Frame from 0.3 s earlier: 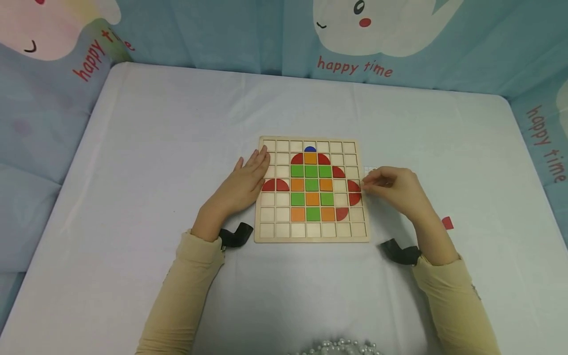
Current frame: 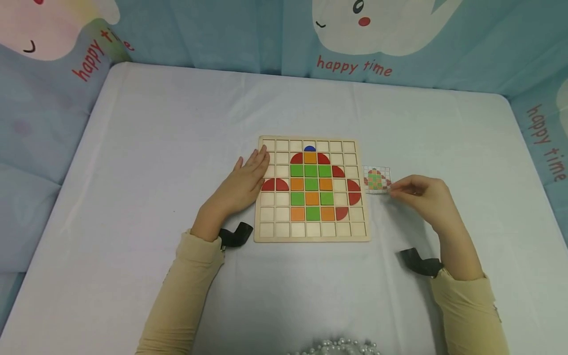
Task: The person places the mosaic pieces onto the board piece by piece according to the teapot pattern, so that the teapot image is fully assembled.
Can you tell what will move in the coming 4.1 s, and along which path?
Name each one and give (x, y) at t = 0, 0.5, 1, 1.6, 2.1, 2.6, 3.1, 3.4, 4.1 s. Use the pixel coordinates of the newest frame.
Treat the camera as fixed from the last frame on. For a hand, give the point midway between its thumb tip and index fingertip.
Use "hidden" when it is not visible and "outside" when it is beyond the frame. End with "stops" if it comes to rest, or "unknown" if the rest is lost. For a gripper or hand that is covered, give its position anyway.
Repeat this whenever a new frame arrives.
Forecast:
red quarter-circle mosaic piece: (447, 223) (446, 223) (446, 222) (425, 220) (398, 215) (369, 210) (316, 212) (296, 209) (281, 199)
right hand: (388, 192) (443, 213) (447, 223) (422, 222) (396, 218) (367, 212) (315, 212) (292, 208) (276, 198)

